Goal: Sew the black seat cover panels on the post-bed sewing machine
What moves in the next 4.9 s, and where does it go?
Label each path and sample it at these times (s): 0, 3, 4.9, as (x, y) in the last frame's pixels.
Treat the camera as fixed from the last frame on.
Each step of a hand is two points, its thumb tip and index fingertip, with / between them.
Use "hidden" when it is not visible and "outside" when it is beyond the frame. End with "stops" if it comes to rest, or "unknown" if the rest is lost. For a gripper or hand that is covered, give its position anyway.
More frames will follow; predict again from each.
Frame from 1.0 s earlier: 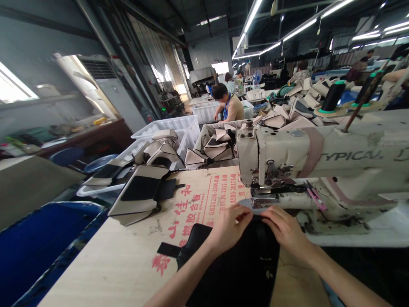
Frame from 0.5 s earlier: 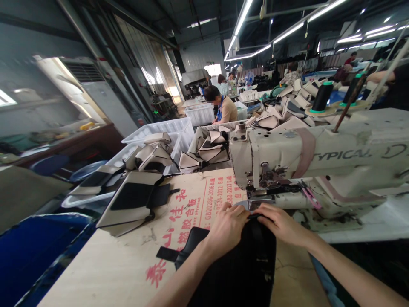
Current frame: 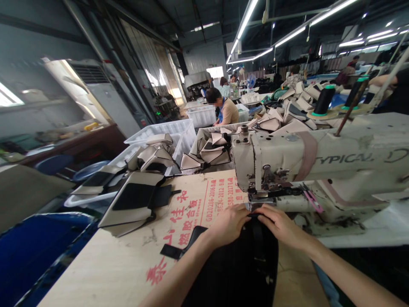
black and beige fabric panel with buckle strap: (233, 266) (208, 204) (207, 194)
left hand: (249, 219)/(257, 216) (249, 201)/(239, 202) (241, 199)/(240, 203)
right hand: (260, 219)/(253, 217) (253, 208)/(248, 208) (248, 201)/(244, 209)

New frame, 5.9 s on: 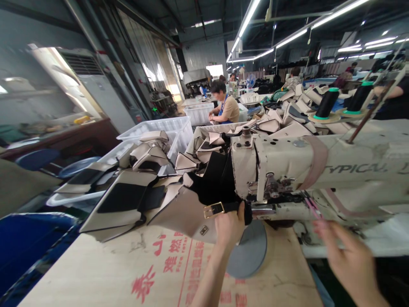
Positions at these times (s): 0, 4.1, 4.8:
black and beige fabric panel with buckle strap: (201, 201) (159, 235) (163, 236)
left hand: (241, 206)/(236, 207) (199, 246)/(205, 230) (203, 239)/(207, 225)

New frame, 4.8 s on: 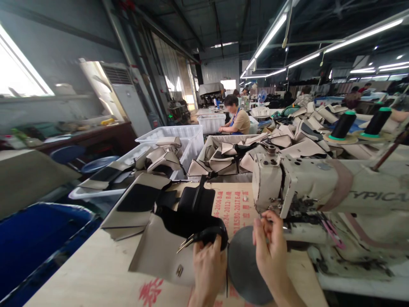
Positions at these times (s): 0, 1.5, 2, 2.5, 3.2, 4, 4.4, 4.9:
black and beige fabric panel with buckle strap: (181, 239) hidden hidden (192, 302) (259, 304) (263, 287) (265, 286) (270, 282)

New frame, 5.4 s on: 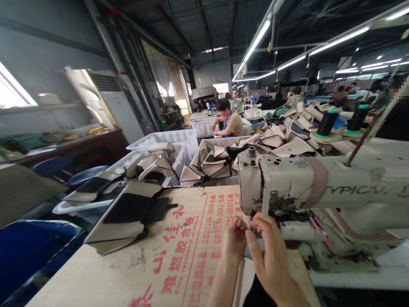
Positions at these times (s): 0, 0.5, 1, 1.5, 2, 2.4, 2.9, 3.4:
black and beige fabric panel with buckle strap: (252, 288) (256, 302) outside outside outside outside outside outside
left hand: (238, 218)/(239, 224) (227, 224)/(228, 221) (241, 279)/(250, 264) (249, 271)/(257, 262) (244, 273)/(256, 267) (251, 293)/(258, 277) (256, 265)/(249, 280) (253, 267)/(253, 267)
right hand: (250, 239)/(249, 229) (273, 298)/(274, 265) (274, 280)/(263, 256) (273, 276)/(262, 257) (271, 274)/(259, 261) (274, 282)/(259, 276) (270, 284)/(262, 283) (271, 280)/(260, 275)

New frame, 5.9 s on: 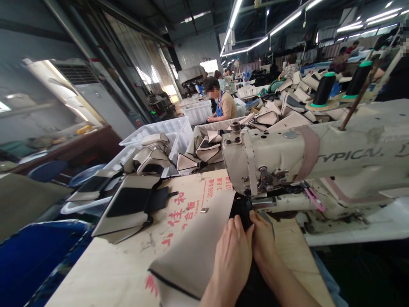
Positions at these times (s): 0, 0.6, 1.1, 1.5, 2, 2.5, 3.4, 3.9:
black and beige fabric panel with buckle strap: (214, 252) (215, 245) (220, 240) (220, 244) (219, 243) (222, 247) (224, 252) (224, 253)
left hand: (245, 222)/(240, 215) (244, 204)/(238, 210) (243, 203)/(237, 215) stops
right hand: (250, 211)/(246, 213) (248, 210)/(243, 211) (249, 208)/(243, 210) (249, 208)/(243, 210) (248, 205)/(244, 205) (248, 206)/(247, 206) (377, 224)/(383, 205) (283, 227)/(279, 225)

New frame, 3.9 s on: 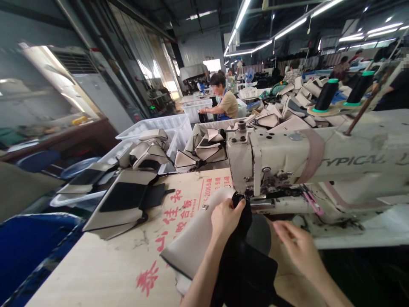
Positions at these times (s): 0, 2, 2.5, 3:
black and beige fabric panel with buckle strap: (220, 254) (220, 245) (219, 240) (205, 275)
left hand: (242, 201)/(235, 214) (238, 196)/(234, 207) (231, 181)/(227, 182) (197, 273)/(192, 270)

